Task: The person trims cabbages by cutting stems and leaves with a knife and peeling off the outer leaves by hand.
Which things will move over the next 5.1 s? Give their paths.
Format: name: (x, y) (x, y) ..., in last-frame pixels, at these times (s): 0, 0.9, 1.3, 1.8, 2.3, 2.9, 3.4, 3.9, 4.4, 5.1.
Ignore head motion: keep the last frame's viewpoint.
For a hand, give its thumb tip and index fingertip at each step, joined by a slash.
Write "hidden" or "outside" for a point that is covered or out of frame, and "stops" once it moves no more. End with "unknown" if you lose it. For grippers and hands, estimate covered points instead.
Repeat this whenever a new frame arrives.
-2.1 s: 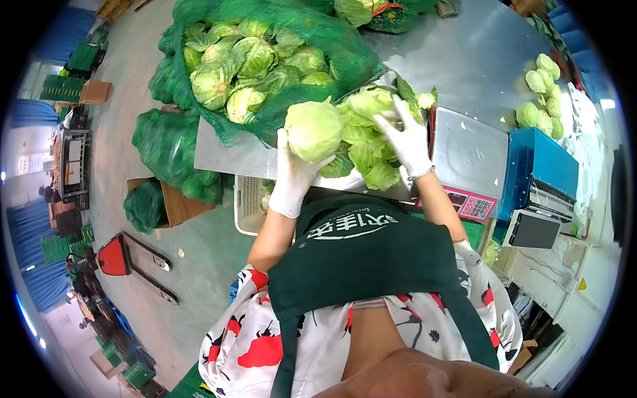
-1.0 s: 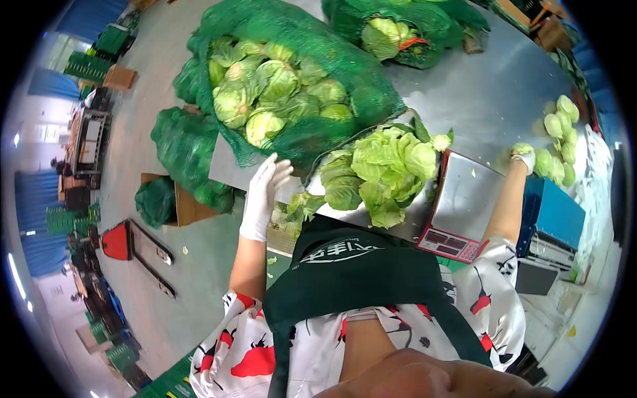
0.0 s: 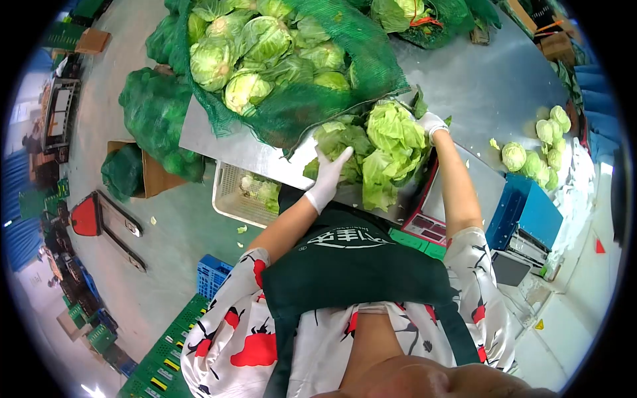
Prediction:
pale green cabbage: hidden hidden hidden hidden hidden hidden (275, 120) (278, 120) (276, 124) (256, 163)
knife with wooden handle: hidden hidden hidden hidden (310, 189) (333, 123) (316, 118) (298, 96) (316, 115) (292, 165)
bunch of loose cabbage leaves: (380, 149) (369, 156) (295, 194) (248, 208) (211, 199) stops
open green mesh sack of cabbages: (284, 60) (284, 60) (284, 60) (284, 60) (274, 48) (280, 52) (282, 52) (282, 59) stops
left hand: (351, 151)/(320, 143) (361, 161)/(330, 138) (274, 195)/(265, 180) (219, 183)/(202, 178) (270, 114)/(253, 87) (282, 155)/(281, 153) (276, 166)/(276, 160) (271, 111)/(267, 101) (288, 141)/(271, 119) (273, 182)/(242, 164)
right hand: (410, 120)/(420, 116) (384, 150)/(381, 140) (314, 192)/(312, 186) (270, 231)/(282, 212) (306, 210)/(310, 198) (334, 141)/(342, 144) (314, 136)/(317, 137) (293, 111)/(299, 119) (310, 132)/(311, 128) (275, 178)/(285, 146)

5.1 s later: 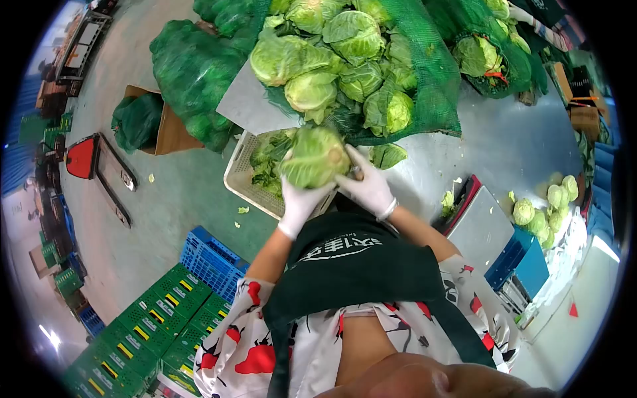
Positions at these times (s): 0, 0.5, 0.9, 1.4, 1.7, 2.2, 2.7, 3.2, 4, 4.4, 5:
pale green cabbage: (315, 157) (298, 163) (293, 157) (291, 154) (296, 151) (302, 150) (293, 158) (296, 168) (310, 162) (301, 162) (304, 158)
green cabbage: (277, 60) (256, 70) (245, 76) (244, 85) stops
knife with wooden handle: (355, 171) (347, 137) (312, 143) (317, 140) (335, 157) (332, 157) (327, 150) (339, 152) (326, 149) (319, 147) (320, 149)
left hand: (334, 183)/(302, 155) (281, 148)/(233, 146) (279, 97)/(256, 89) (294, 171)/(258, 148) (306, 163)/(273, 151) (318, 161)/(274, 151) (295, 174)/(263, 162) (290, 175)/(279, 162) (308, 173)/(290, 149) (305, 177)/(275, 170) (314, 170)/(275, 157)
right hand: (337, 180)/(350, 150) (340, 142)/(346, 137) (295, 165)/(306, 156) (305, 154)/(312, 157) (332, 167)/(338, 164) (330, 167)/(339, 162) (326, 164)/(327, 142) (333, 158)/(338, 148) (323, 126)/(320, 119) (309, 160)/(326, 154) (329, 148)/(339, 127)

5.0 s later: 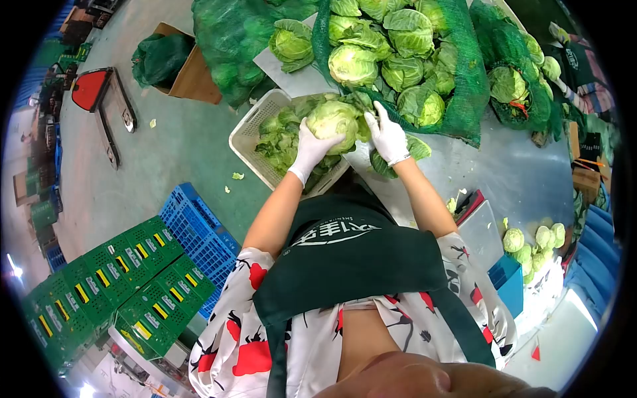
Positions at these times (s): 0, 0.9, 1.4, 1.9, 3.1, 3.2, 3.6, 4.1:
pale green cabbage: (332, 125) (323, 137) (346, 132) (345, 136) (343, 131) (343, 130) (342, 139) (339, 140)
left hand: (342, 136)/(303, 117) (335, 148)/(312, 141) (357, 152)/(324, 115) (353, 159)/(327, 117) (355, 152)/(322, 116) (356, 151)/(321, 116) (351, 163)/(318, 126) (345, 165)/(316, 125)
right hand: (366, 118)/(377, 104) (361, 132)/(360, 122) (364, 138)/(374, 119) (381, 112)/(383, 109) (352, 123)/(355, 112) (352, 122)/(355, 112) (367, 105)/(369, 106) (334, 132)/(365, 105)

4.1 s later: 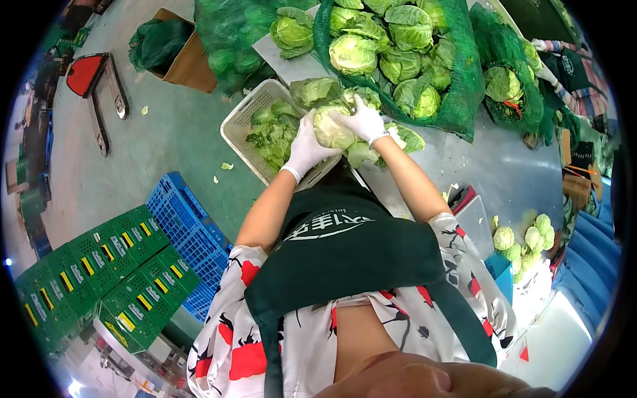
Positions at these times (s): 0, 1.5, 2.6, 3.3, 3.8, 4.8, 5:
pale green cabbage: (334, 126) (322, 131) (228, 151) (234, 139) (224, 145) (522, 142) (528, 178)
knife with wooden handle: hidden (359, 118) (344, 74) (289, 92) (323, 88) (505, 162) (510, 191)
left hand: (340, 151)/(312, 110) (328, 132)/(295, 124) (192, 152)/(226, 124) (196, 145)/(228, 120) (209, 140)/(244, 121) (283, 103)/(285, 88) (311, 98)/(308, 86)
right hand: (330, 117)/(361, 94) (350, 129)/(354, 126) (326, 100)/(315, 100) (277, 120)/(281, 120) (315, 105)/(318, 109) (521, 155)/(512, 141) (530, 187)/(522, 178)

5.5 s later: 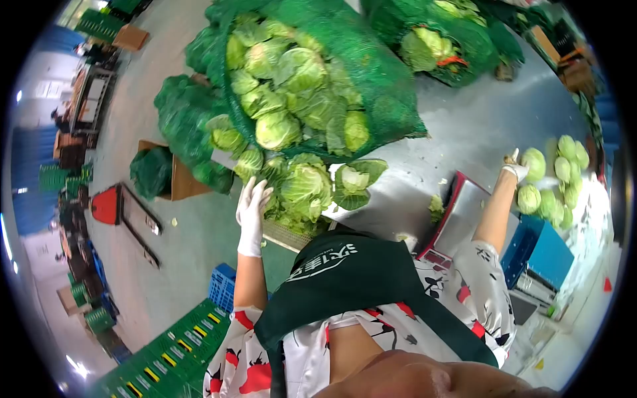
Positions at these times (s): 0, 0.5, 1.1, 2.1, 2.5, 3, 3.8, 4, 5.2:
green cabbage: (227, 134) (227, 134) (222, 145) (285, 189) (287, 189) (282, 190) (251, 211) (245, 213) (248, 227)
knife with wooden handle: (509, 159) (439, 165) (311, 179) (309, 183) (309, 186) (307, 183) (259, 195) (241, 202) (277, 188)
left hand: (258, 188)/(254, 178) (225, 146)/(202, 146) (219, 136)/(209, 142) (295, 199)/(266, 180) (297, 198)/(267, 181) (290, 204)/(260, 188) (248, 218)/(242, 208) (249, 218)/(238, 210) (234, 247)/(238, 217)
right hand: (528, 161)/(523, 156) (346, 155)/(346, 147) (305, 200)/(312, 170) (314, 196)/(321, 193) (314, 196)/(321, 190) (310, 192)/(302, 176) (263, 207)/(266, 190) (253, 212)/(251, 190) (278, 190)/(286, 183)

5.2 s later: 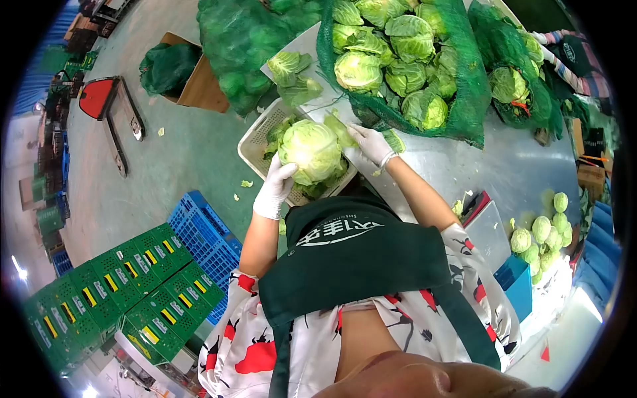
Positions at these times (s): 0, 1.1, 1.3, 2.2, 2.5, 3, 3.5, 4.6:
green cabbage: (310, 151) (309, 146) (318, 152) (300, 154) (297, 158) (287, 183) (306, 160) (453, 161)
knife with wooden handle: (343, 126) (369, 119) (356, 132) (343, 147) (337, 148) (352, 117) (346, 172) (482, 157)
left hand: (295, 166)/(301, 136) (301, 151)/(295, 128) (314, 162)/(296, 127) (271, 159)/(288, 130) (262, 144)/(287, 130) (250, 163)/(287, 148) (276, 159)/(277, 133) (405, 149)/(412, 130)
right hand: (348, 128)/(351, 126) (353, 124)/(364, 94) (338, 147)/(340, 110) (323, 156)/(322, 127) (322, 158)/(323, 133) (345, 125)/(349, 125) (336, 145)/(325, 154) (450, 188)/(470, 141)

